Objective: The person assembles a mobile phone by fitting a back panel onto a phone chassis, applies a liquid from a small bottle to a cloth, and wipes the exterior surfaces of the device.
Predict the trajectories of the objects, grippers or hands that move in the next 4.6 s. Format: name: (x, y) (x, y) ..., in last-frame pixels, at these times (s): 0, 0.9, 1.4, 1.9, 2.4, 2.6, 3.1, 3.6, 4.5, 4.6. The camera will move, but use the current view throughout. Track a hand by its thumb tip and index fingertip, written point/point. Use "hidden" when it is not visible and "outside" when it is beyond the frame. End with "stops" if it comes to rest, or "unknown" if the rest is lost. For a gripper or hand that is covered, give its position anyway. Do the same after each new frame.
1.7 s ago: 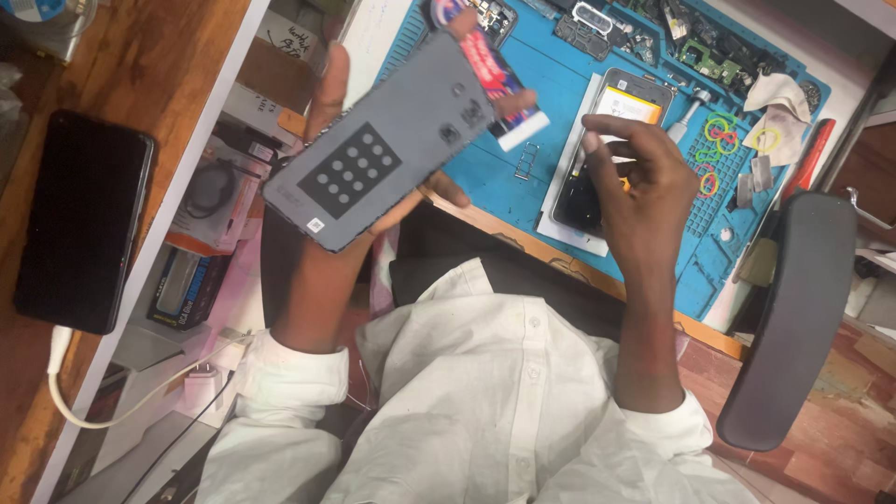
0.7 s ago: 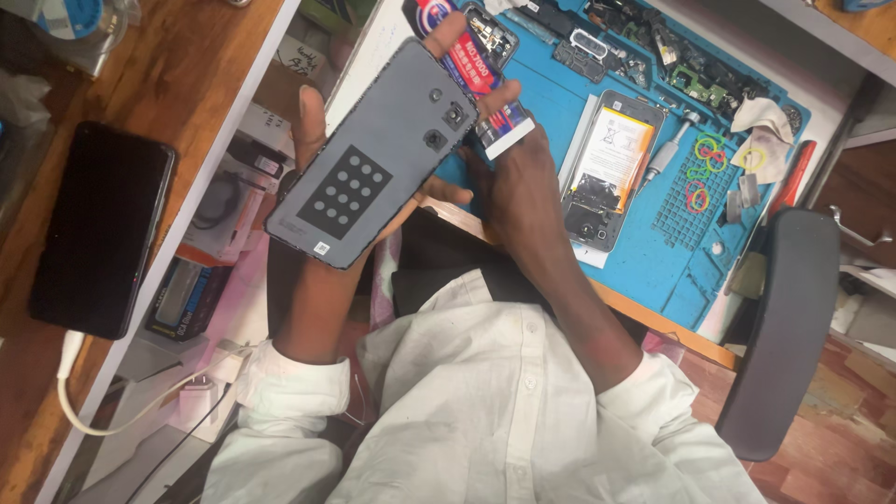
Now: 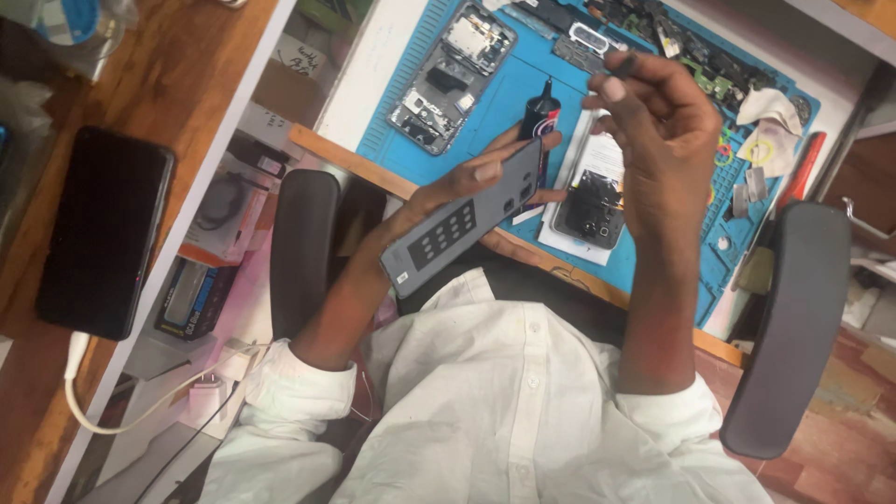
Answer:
grey phone back panel: (465, 218) (467, 232) (466, 234) (466, 233) (465, 234) (464, 233) (465, 236) (464, 237) (387, 154) (398, 151)
red and blue glue tube: (535, 143) (546, 141) (548, 140) (549, 139) (545, 140) (544, 140) (546, 141) (540, 145) (503, 134) (499, 136)
small black glue cap: (623, 66) (587, 79) (588, 82) (587, 81) (583, 85) (579, 85) (583, 84) (569, 108) (510, 68) (518, 67)
left hand: (490, 165)/(534, 119) (493, 197)/(536, 127) (490, 198)/(544, 131) (488, 200)/(546, 136) (491, 200)/(542, 135) (484, 202)/(538, 131) (488, 207)/(540, 131) (488, 208)/(539, 129) (337, 101)/(426, 17) (359, 106)/(419, 20)
right hand: (610, 90)/(614, 68) (591, 83)/(581, 65) (588, 86)/(579, 69) (589, 87)/(582, 68) (586, 87)/(576, 66) (592, 87)/(577, 66) (583, 91)/(573, 78) (568, 115)/(567, 100) (504, 154)/(510, 147) (497, 162)/(508, 176)

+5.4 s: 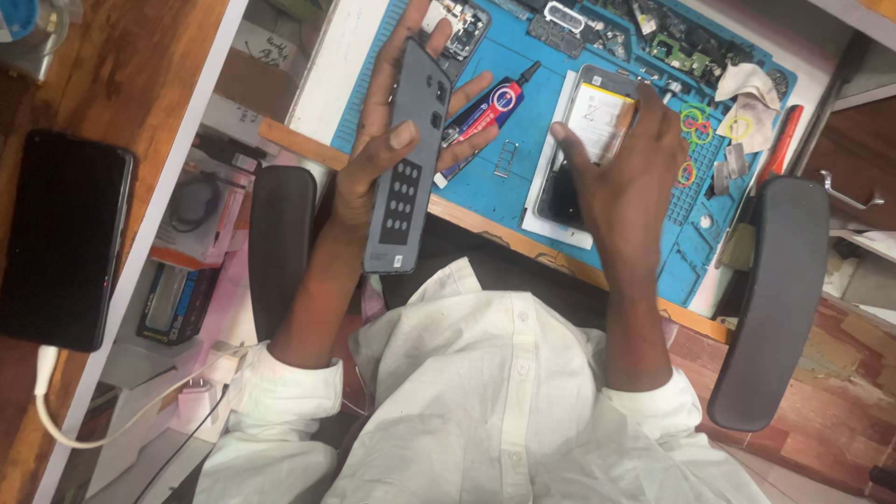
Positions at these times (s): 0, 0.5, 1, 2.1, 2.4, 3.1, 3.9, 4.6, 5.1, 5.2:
grey phone back panel: (409, 157) (406, 161) (409, 163) (414, 168) (419, 170) (422, 169) (429, 185) (777, 111) (753, 133) (750, 134)
phone chassis with battery and orange flex cable: (588, 148) (582, 148) (581, 149) (562, 155) (564, 154) (577, 147) (592, 152) stops
flat white printed box: (575, 160) (575, 160) (575, 160) (571, 162) (578, 160) (579, 155) (604, 160) stops
left hand: (410, 141)/(407, 21) (415, 144)/(415, 29) (420, 145)/(425, 28) (425, 146)/(441, 37) (437, 149)/(451, 37) (429, 146)/(449, 32) (435, 192)/(397, 19) (508, 143)/(517, 100) (583, 162)/(566, 116) (590, 161)/(568, 127)
right hand: (557, 135)/(648, 82) (561, 141)/(601, 79) (568, 143)/(576, 102) (571, 200)/(514, 181) (536, 177)/(623, 103) (522, 181)/(606, 91) (546, 198)/(454, 226) (835, 175)/(723, 116) (795, 160)/(713, 127) (793, 159)/(712, 127)

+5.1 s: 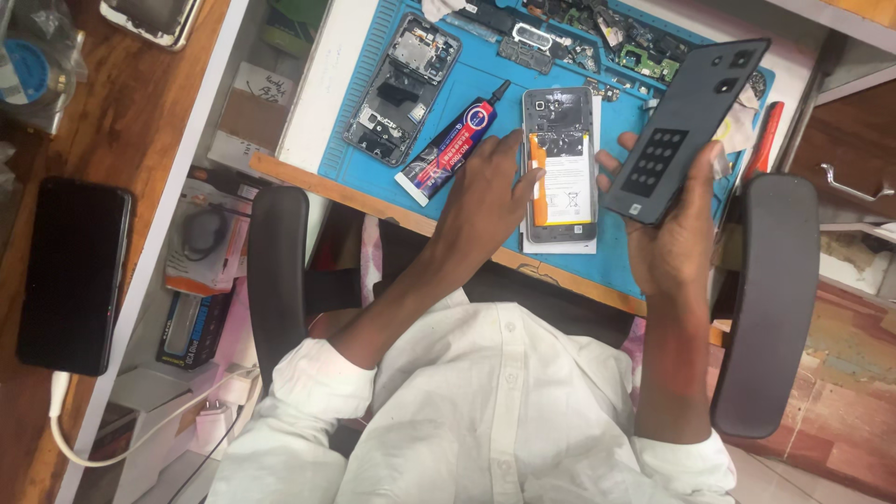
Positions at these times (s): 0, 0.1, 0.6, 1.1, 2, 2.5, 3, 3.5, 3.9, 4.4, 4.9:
grey phone back panel: (686, 132) (684, 133) (701, 132) (689, 117) (513, 141) (507, 148) (501, 149) (500, 147) (496, 151) (512, 149) (521, 150)
phone chassis with battery and orange flex cable: (559, 164) (560, 162) (564, 167) (543, 162) (458, 149) (459, 160) (459, 161) (456, 159) (458, 162) (455, 165) (451, 166)
left hand: (538, 171)/(519, 131) (545, 170)/(522, 140) (573, 170)/(540, 140) (572, 159)/(539, 112) (480, 162)/(418, 105) (484, 167)/(416, 118) (486, 170)/(405, 113) (496, 180)/(392, 108) (489, 173)/(394, 104) (486, 170)/(397, 105) (483, 176)/(410, 106)
right hand: (723, 153)/(654, 129) (720, 152)/(653, 129) (739, 159)/(665, 131) (732, 151)/(663, 107) (512, 189)/(511, 148) (518, 177)/(499, 161) (520, 174)/(499, 158) (517, 170)/(502, 154) (513, 173)/(502, 153) (544, 167)/(515, 157) (551, 168)/(514, 152)

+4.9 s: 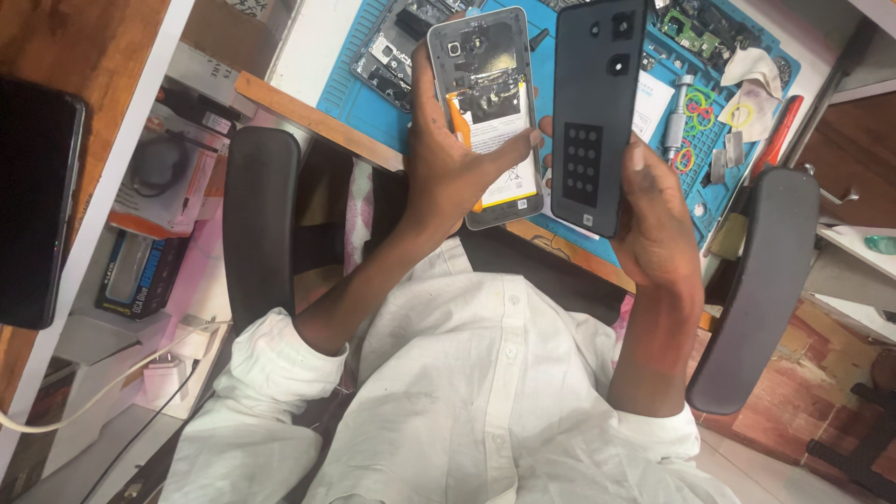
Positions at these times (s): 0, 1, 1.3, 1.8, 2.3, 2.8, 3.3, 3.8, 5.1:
grey phone back panel: (596, 115) (564, 123) (564, 122) (559, 118) (568, 121) (558, 121) (558, 120) (554, 119) (540, 110)
phone chassis with battery and orange flex cable: (487, 118) (499, 129) (501, 129) (502, 126) (498, 126) (501, 126) (501, 126) (499, 126) (518, 118)
left hand: (537, 138)/(461, 34) (549, 140)/(461, 37) (549, 141)/(460, 37) (554, 153)/(456, 38) (555, 160)/(451, 39) (558, 160)/(452, 41) (553, 160)/(452, 43) (554, 160)/(449, 46) (492, 111)/(488, 26)
right hand: (640, 145)/(578, 114) (598, 151)/(565, 124) (595, 150)/(565, 120) (577, 147)/(556, 116) (591, 151)/(556, 126) (580, 147)/(557, 122) (579, 146)/(550, 128) (576, 146)/(549, 130) (537, 154)/(550, 99)

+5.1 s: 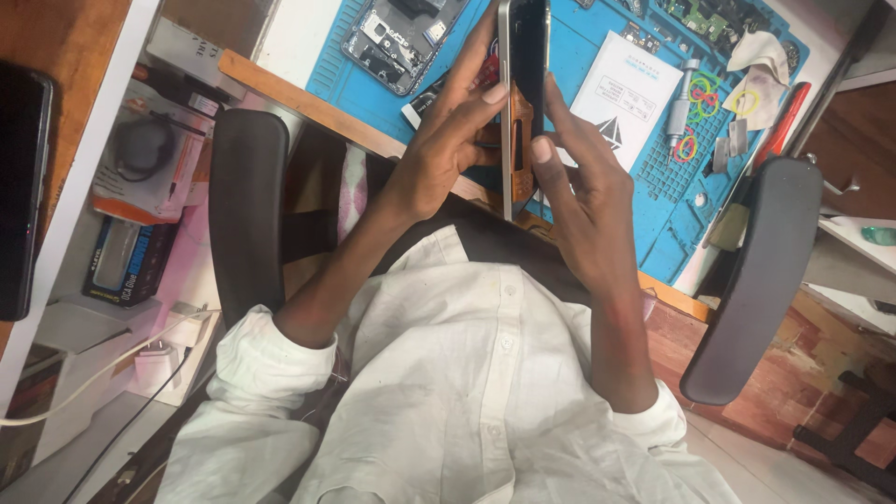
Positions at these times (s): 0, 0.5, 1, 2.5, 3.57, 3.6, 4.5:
phone chassis with battery and orange flex cable: (517, 104) (510, 103) (516, 101) (518, 97) (516, 92) (516, 93) (537, 95)
left hand: (489, 95)/(486, 3) (512, 99)/(488, 13) (515, 145)/outside (523, 149)/(487, 22) (524, 132)/(508, 73) (525, 130)/(502, 64) (511, 147)/(494, 58)
right hand: (536, 142)/(550, 83) (509, 149)/(537, 81) (530, 141)/(545, 79) (547, 142)/(554, 80) (538, 144)/(560, 78) stops

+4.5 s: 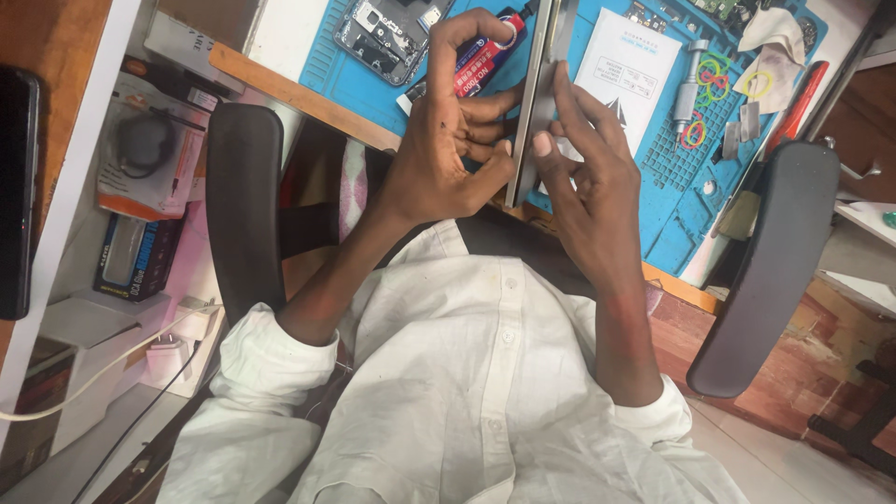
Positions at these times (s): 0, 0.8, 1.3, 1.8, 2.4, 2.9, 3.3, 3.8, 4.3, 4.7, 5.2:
grey phone back panel: (547, 87) (571, 107) (572, 124) (585, 142) (566, 120) (540, 73) (518, 64) (457, 97) (483, 124) (499, 142) (509, 175)
phone chassis with battery and orange flex cable: (533, 87) (570, 107) (570, 124) (584, 142) (565, 120) (539, 73) (518, 64) (457, 97) (483, 124) (499, 142) (509, 172)
left hand: (508, 141)/(487, 50) (525, 131)/(515, 33) (527, 129)/(527, 44) (547, 178)/(551, 67) (525, 145)/(511, 44) (513, 117)/(473, 11) (495, 102)/outside (476, 84)/(435, 2) (497, 109)/(466, 35) (517, 134)/(482, 57) (550, 166)/(542, 50)
right hand: (537, 139)/(558, 71) (625, 94)/(633, 64) (629, 107)/(615, 99) (666, 79)/(621, 96) (589, 131)/(586, 90) (561, 169)/(558, 122) (557, 159)/(539, 129) (527, 193)/(513, 165) (537, 119)/(556, 72) (557, 111)/(565, 99) (565, 87)/(580, 80)

